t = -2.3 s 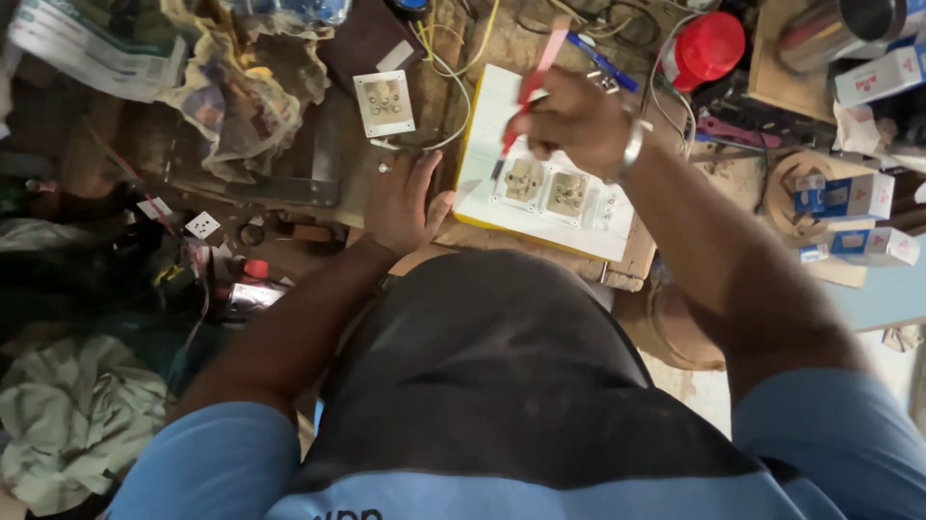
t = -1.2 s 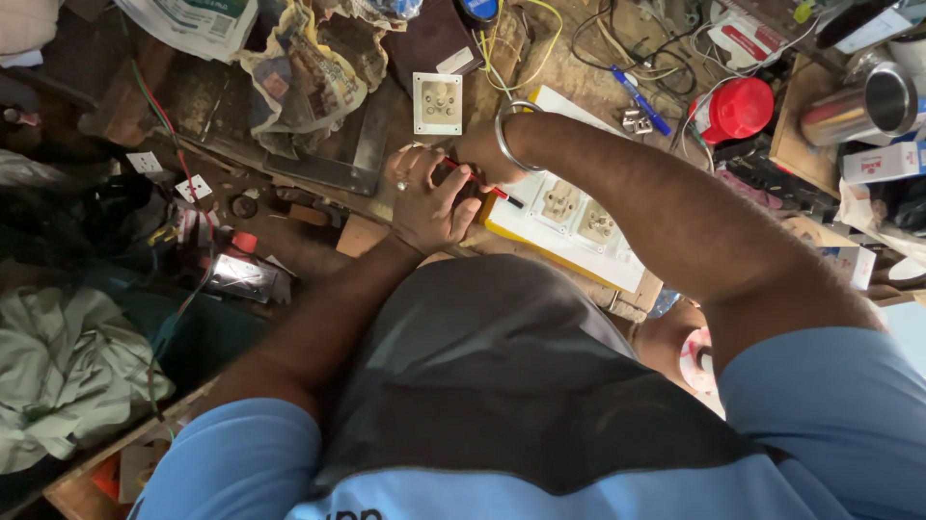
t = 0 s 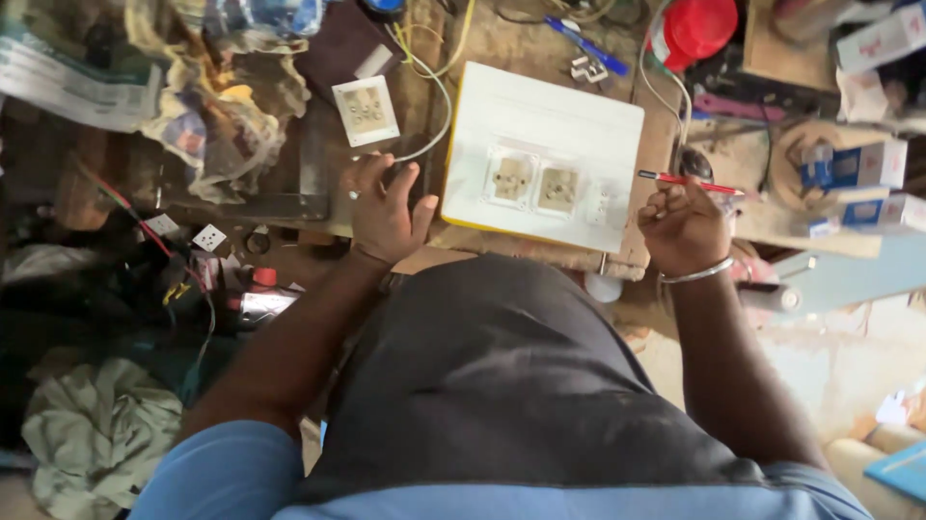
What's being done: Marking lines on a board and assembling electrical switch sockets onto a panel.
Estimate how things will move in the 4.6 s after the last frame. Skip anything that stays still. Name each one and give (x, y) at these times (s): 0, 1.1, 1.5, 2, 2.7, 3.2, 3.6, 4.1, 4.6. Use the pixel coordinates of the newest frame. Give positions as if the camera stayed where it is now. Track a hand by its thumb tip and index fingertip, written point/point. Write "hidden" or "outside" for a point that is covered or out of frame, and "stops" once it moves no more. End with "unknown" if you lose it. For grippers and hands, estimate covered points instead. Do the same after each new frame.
red pencil with black end: (692, 183) (654, 218) stops
left hand: (430, 197)/(411, 166) (461, 206)/(442, 159) (532, 232)/(562, 159) (530, 232)/(577, 158) (527, 235)/(580, 158) (527, 237)/(578, 157) (526, 235)/(575, 154) (524, 237)/(567, 155) (516, 204)/(513, 129)
right hand: (695, 178)/(681, 185) (656, 215)/(655, 215) stops

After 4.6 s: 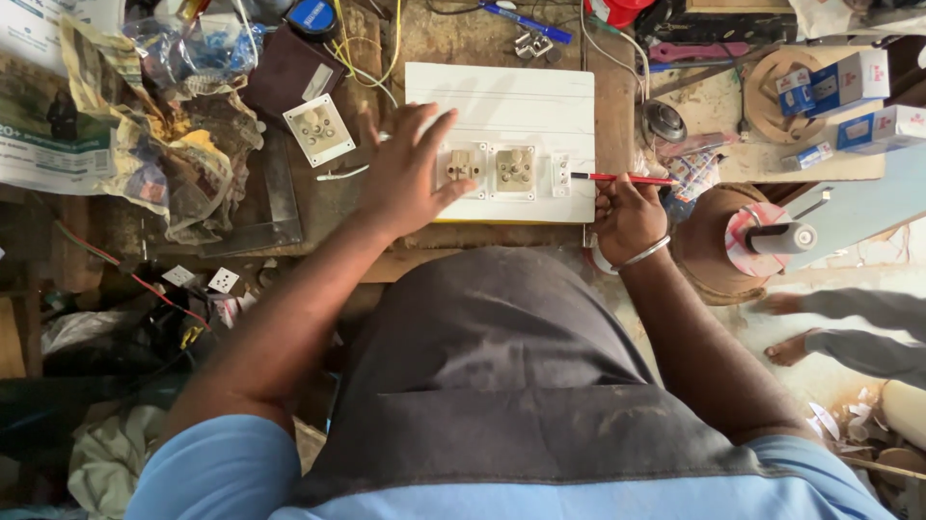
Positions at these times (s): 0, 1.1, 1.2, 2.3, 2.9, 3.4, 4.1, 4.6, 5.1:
red pencil with black end: (624, 178) (470, 71) (430, 88) (379, 199) (374, 194) (374, 188) (375, 198) stops
left hand: (473, 188)/(450, 115) (349, 205)/(314, 181) (349, 208)/(314, 184) (348, 230)/(310, 204) stops
right hand: (624, 173)/(621, 177) (475, 88)/(467, 80) (435, 103)/(427, 91) (387, 209)/(379, 192) (381, 206)/(372, 190) (382, 198)/(367, 181) (381, 206)/(377, 187) (384, 211)/(378, 195) (381, 214)/(380, 195)

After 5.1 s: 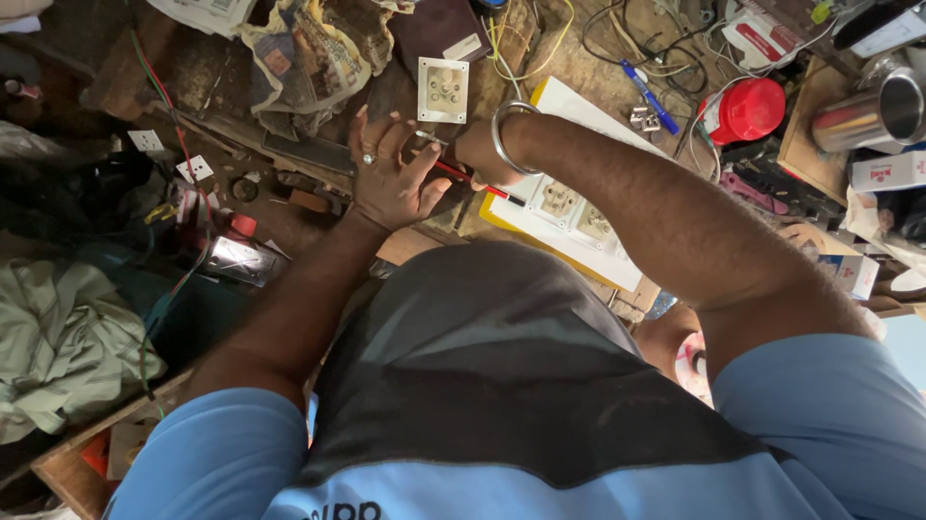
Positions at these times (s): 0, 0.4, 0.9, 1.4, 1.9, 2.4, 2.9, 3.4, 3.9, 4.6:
red pencil with black end: (475, 179) (475, 180) (477, 180) (472, 154) (434, 169) (495, 159) (510, 131) (502, 137) (503, 150) (505, 152)
left hand: (446, 183)/(438, 141) (446, 184)/(437, 143) (449, 183)/(440, 141) (449, 183)/(439, 144) (457, 161)/(461, 132) (486, 125)/(491, 110) (473, 121)/(475, 87) (424, 226)/(407, 188) (407, 256)/(394, 228) (414, 267)/(406, 238)
right hand: (475, 192)/(479, 176) (475, 192)/(476, 175) (477, 191)/(473, 174) (489, 158)/(482, 145) (542, 95)/(541, 93) (495, 185)/(489, 181) (517, 151)/(521, 140) (515, 155)/(501, 136) (516, 166)/(498, 141) (518, 167)/(507, 147)

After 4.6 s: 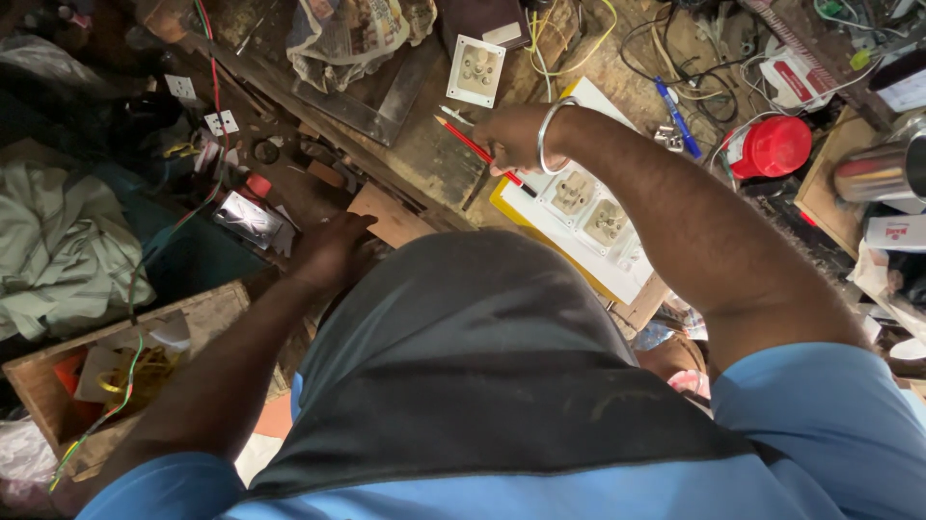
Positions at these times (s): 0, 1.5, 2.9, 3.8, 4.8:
red pencil with black end: (485, 156) (487, 157) (660, 332) (660, 326) (666, 326)
left hand: (374, 249)/(373, 220) (371, 254)/(368, 225) (563, 221)/(577, 198) (584, 237)/(598, 214) (564, 224)/(578, 195)
right hand: (493, 174)/(488, 152) (496, 173)/(482, 144) (662, 324)/(655, 330) (659, 317)/(654, 324) (666, 318)/(662, 323)

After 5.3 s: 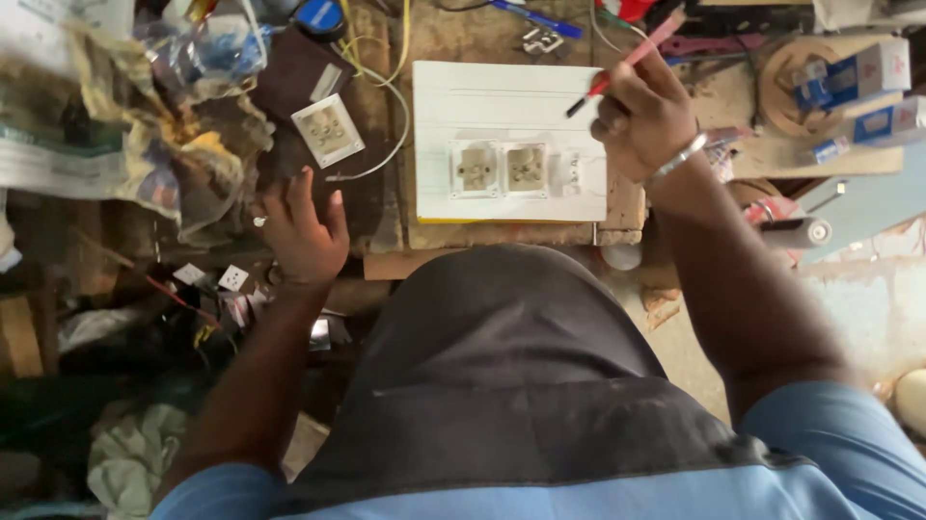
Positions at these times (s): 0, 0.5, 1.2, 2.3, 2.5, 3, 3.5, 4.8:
red pencil with black end: (625, 64) (361, 183) (373, 205) (371, 204) (372, 202) (372, 201) (372, 202) (563, 52)
left hand: (336, 194)/(306, 169) (332, 217)/(296, 201) (332, 224)/(296, 206) (326, 220)/(293, 202) (328, 218)/(293, 201) (326, 217)/(293, 198) (327, 217)/(296, 198) (335, 218)/(302, 198)
right hand: (614, 77)/(617, 71) (376, 199)/(368, 179) (393, 215)/(378, 199) (390, 214)/(374, 197) (392, 213)/(377, 196) (390, 210)/(367, 196) (391, 212)/(368, 197) (580, 41)/(565, 24)

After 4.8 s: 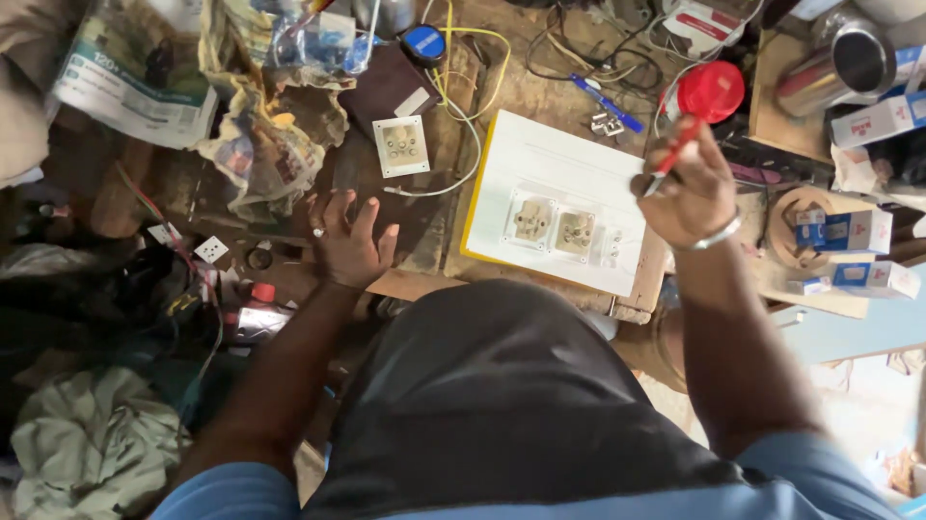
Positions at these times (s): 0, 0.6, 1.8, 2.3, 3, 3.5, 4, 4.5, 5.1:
red pencil with black end: (673, 156) (679, 260) (652, 271) (709, 289) (611, 302) (571, 283) stops
left hand: (391, 225)/(372, 199) (390, 214)/(370, 185) (388, 208)/(369, 179) (427, 218)/(413, 185) (490, 252)/(485, 205) (488, 257)/(490, 208) stops
right hand: (691, 153)/(684, 135) (681, 257)/(679, 262) (652, 264)/(647, 267) (703, 290)/(730, 276) (593, 293)/(589, 284) (550, 268)/(551, 259) stops

